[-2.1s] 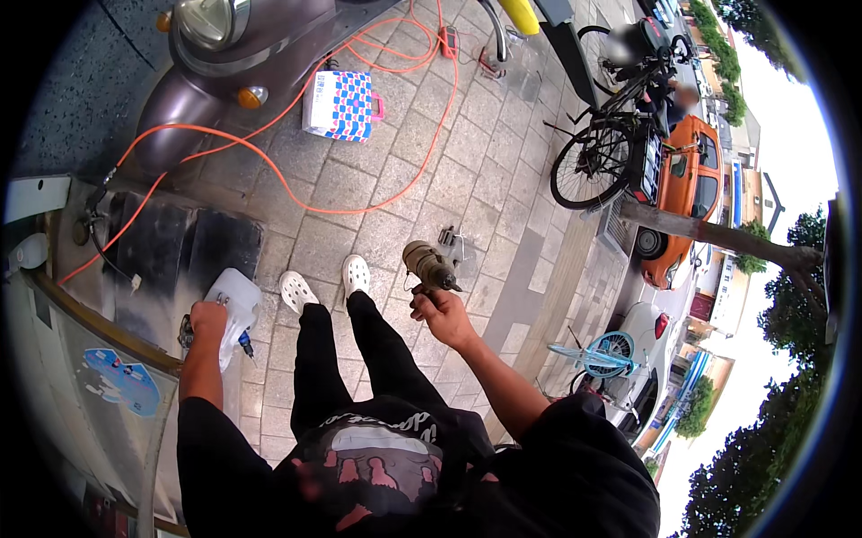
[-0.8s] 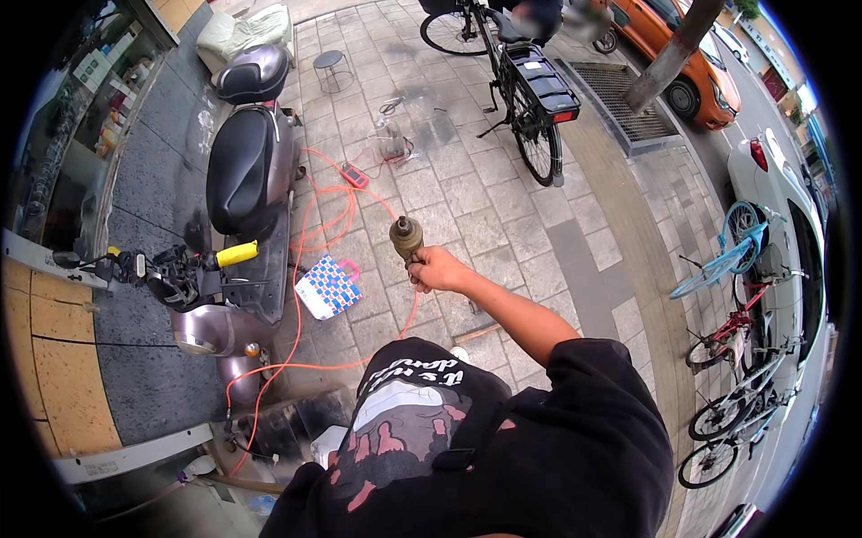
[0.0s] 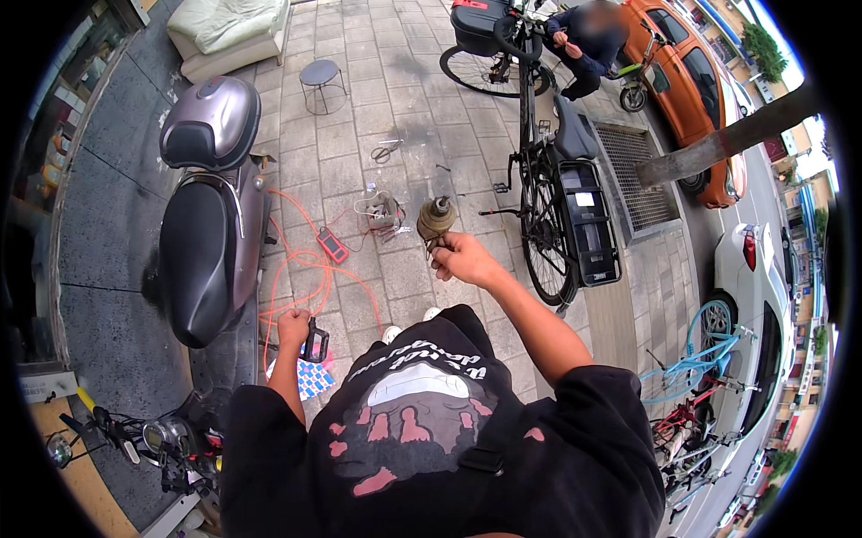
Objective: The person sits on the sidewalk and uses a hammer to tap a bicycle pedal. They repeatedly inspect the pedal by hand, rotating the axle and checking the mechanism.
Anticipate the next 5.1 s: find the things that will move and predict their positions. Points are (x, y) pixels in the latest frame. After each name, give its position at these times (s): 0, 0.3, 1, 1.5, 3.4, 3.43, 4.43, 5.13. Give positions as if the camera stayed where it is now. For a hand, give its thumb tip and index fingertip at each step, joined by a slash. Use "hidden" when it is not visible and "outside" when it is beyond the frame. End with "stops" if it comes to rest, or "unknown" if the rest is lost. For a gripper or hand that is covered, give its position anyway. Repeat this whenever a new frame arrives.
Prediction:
black bicycle pedal: (314, 344) (307, 319) (310, 136) (342, 13) (403, 23) (402, 24) (417, 18) (416, 15)
grimy oil bottle: (435, 219) (424, 112) (406, 15) (405, 4) (409, 51) stops
small dark pick tool: (434, 249) (430, 147) (412, 42) (403, 28) (426, 20) (425, 20) (424, 19) (414, 13)
left hand: (307, 310)/(306, 318) (297, 298)/(291, 302) (313, 124)/(314, 128) (350, 1)/(348, 5) (419, 13)/(420, 17) (419, 14)/(419, 19) (411, 27)/(428, 9) (412, 21)/(427, 8)
right hand: (436, 252)/(435, 258) (434, 150)/(433, 156) (413, 41)/(413, 46) (401, 27)/(399, 31) (427, 20)/(425, 22) (426, 20)/(424, 22) (419, 14)/(420, 22) (412, 11)/(414, 15)

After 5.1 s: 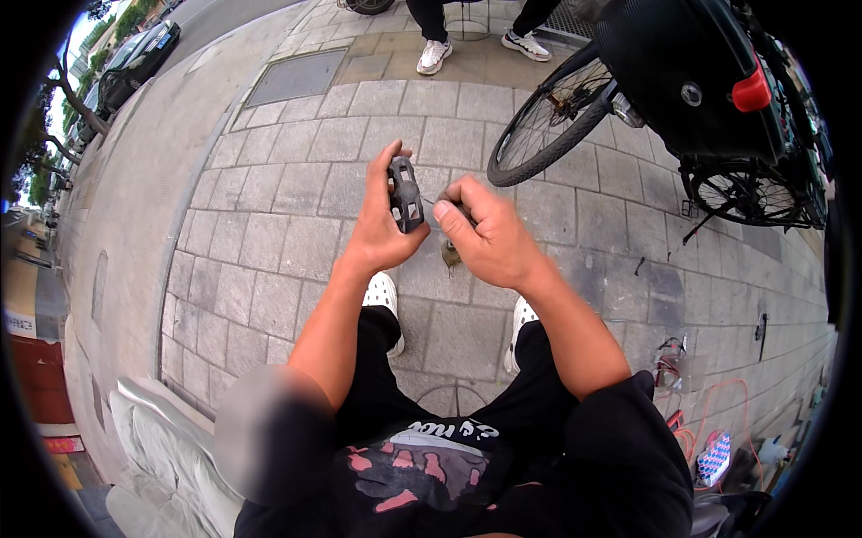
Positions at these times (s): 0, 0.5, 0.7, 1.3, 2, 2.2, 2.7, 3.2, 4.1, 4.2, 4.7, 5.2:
black bicycle pedal: (405, 195) (412, 193) (412, 195) (414, 219) (416, 235) (415, 217) (405, 199) (404, 206) (405, 185) (421, 190) (452, 217) (455, 220)
small dark pick tool: (451, 206) (452, 209) (450, 210) (447, 233) (441, 246) (435, 230) (428, 208) (463, 189) (452, 223) hidden hidden hidden
left hand: (425, 219)/(399, 143) (435, 212)/(408, 143) (429, 212)/(407, 146) (417, 237)/(415, 175) (399, 244)/(417, 192) (404, 238)/(407, 179) (414, 214)/(390, 163) (418, 228)/(406, 157) (421, 204)/(410, 142) (430, 216)/(425, 146) (447, 229)/(459, 162) (447, 235)/(462, 168)
right hand: (442, 211)/(449, 208) (441, 214)/(445, 215) (439, 217)/(442, 214) (441, 239)/(443, 232) (436, 249)/(440, 242) (439, 239)/(444, 233) (424, 216)/(429, 201) (453, 194)/(452, 186) (455, 186)/(443, 219) (455, 192)/(442, 218) (468, 203)/(439, 200) (460, 201)/(433, 204)

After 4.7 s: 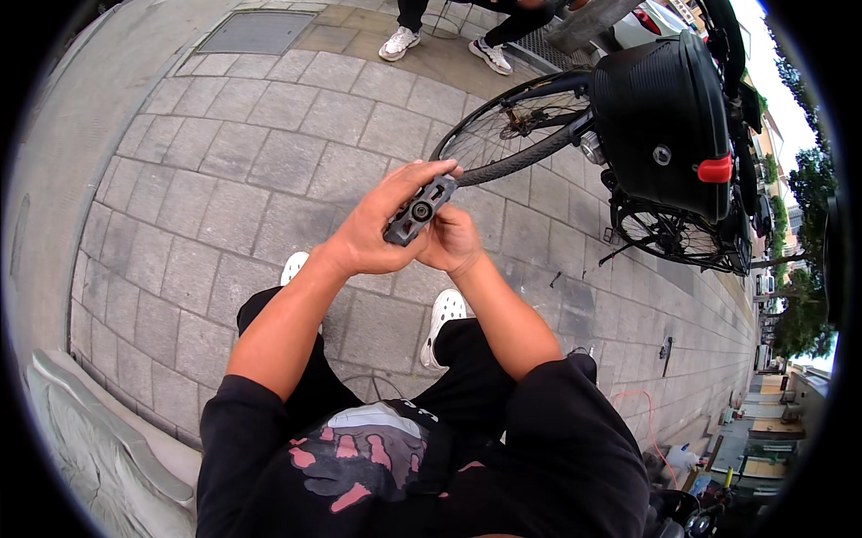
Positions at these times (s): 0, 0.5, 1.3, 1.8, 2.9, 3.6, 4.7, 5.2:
black bicycle pedal: (420, 211) (421, 214) (404, 183) (403, 182) (401, 159) (411, 181) (424, 195) (422, 194)
left hand: (419, 223)/(451, 162) (417, 230)/(454, 168) (404, 208)/(425, 142) (406, 205)/(423, 139) (415, 172)/(411, 149) (426, 201)/(426, 169) (434, 218)/(438, 187) (434, 218)/(437, 187)
right hand: (431, 200)/(404, 191) (423, 196)/(395, 194) (424, 192)/(395, 189) (427, 194)/(399, 186) (424, 182)/(406, 205) (435, 178)/(412, 189) (429, 189)/(411, 197) (434, 194)/(414, 183)

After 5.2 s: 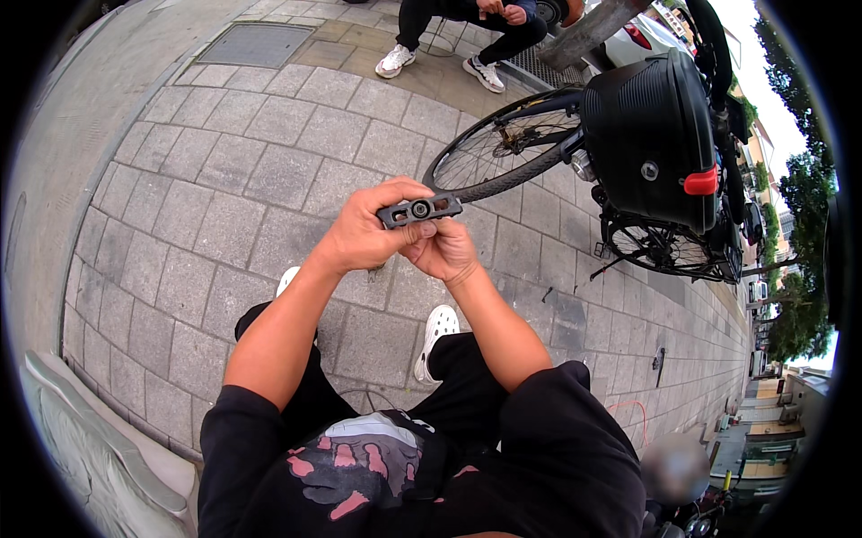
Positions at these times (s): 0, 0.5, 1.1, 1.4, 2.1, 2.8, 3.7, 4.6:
black bicycle pedal: (420, 211) (418, 210) (416, 203) (411, 194) (406, 191) (404, 191) (413, 201) (388, 182)
left hand: (432, 234)/(435, 204) (431, 230)/(433, 203) (430, 223)/(432, 196) (426, 211)/(423, 188) (424, 205)/(416, 183) (422, 207)/(417, 186) (428, 219)/(427, 192) (371, 152)/(384, 163)
right hand: (431, 211)/(412, 200) (420, 204)/(406, 219) (413, 209)/(403, 219) (411, 211)/(394, 218) (407, 207)/(402, 233) (422, 209)/(402, 219) (418, 206)/(402, 223) (438, 177)/(415, 199)

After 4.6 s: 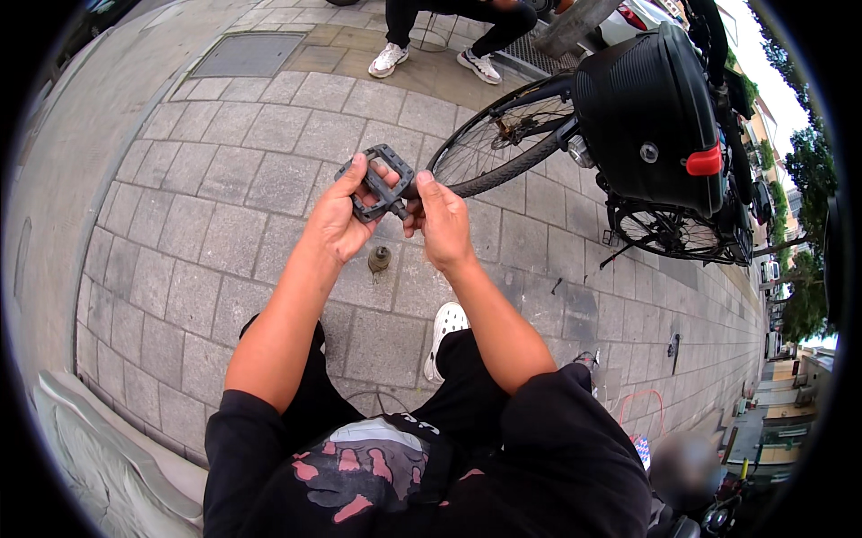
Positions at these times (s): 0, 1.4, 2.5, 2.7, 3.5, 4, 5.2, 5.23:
black bicycle pedal: (377, 183) (403, 187) (404, 191) (407, 196) (366, 190) (337, 210) (362, 229) (361, 228)
small dark pick tool: (415, 208) hidden hidden hidden (455, 237) (483, 365) (541, 273) (542, 269)
left hand: (357, 154)/(373, 164) (416, 204)/(408, 173) (416, 215)/(411, 181) (420, 217)/(415, 182) (335, 163)/(363, 165) (323, 183)/(343, 187) (326, 198)/(349, 202) (329, 200)/(349, 206)
right hand: (427, 174)/(406, 198) (421, 188)/(400, 209) (424, 189)/(402, 203) (422, 190)/(399, 210) (457, 224)/(448, 235) (479, 367)/(482, 364) (565, 294)/(564, 292) (564, 283)/(564, 281)

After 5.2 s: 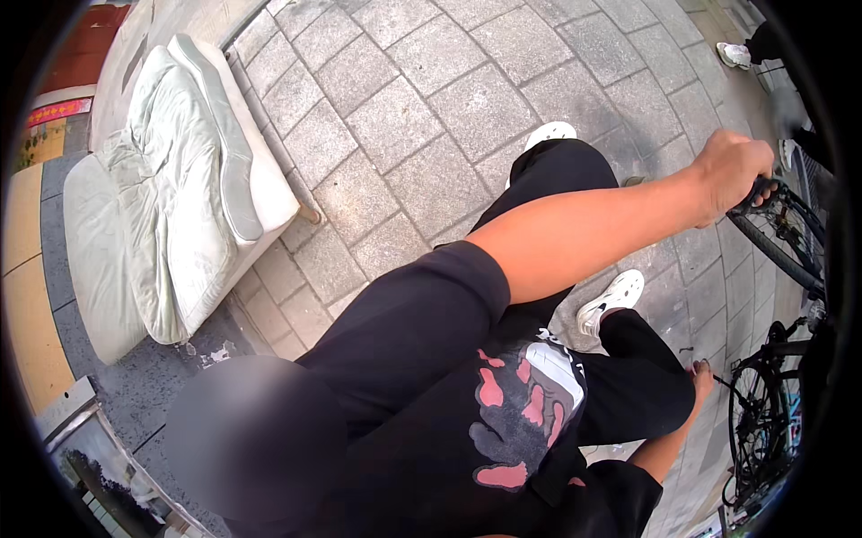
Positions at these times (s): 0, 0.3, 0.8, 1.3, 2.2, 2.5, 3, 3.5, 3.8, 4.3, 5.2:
black bicycle pedal: (752, 196) (760, 177) (649, 40) (624, 40) (694, 289) (683, 323) (686, 471) (712, 529) (721, 522) (706, 522) (694, 498)
small dark pick tool: (713, 325) (740, 321) (735, 326) hidden hidden hidden (636, 469) (627, 511) (605, 521) (627, 529) hidden
left hand: (753, 151)/(756, 171) (762, 159)/(763, 182) outside/(652, 11) (628, 3)/(642, 20) (701, 294)/(706, 284) (682, 327)/(689, 319) (679, 476)/(686, 469) (703, 536)/(709, 528) (714, 528)/(716, 524) (701, 526)/(704, 521) (691, 500)/(694, 500)
right hand: (700, 346)/(698, 343) (731, 320)/(736, 313) (731, 321)/(735, 320) (662, 300)/(670, 293) (673, 371)/(677, 363) (646, 378)/(647, 377) (639, 471)/(634, 465) (628, 514)/(621, 509) (610, 523)/(602, 519) (631, 529)/(624, 527) (650, 469)/(648, 469)

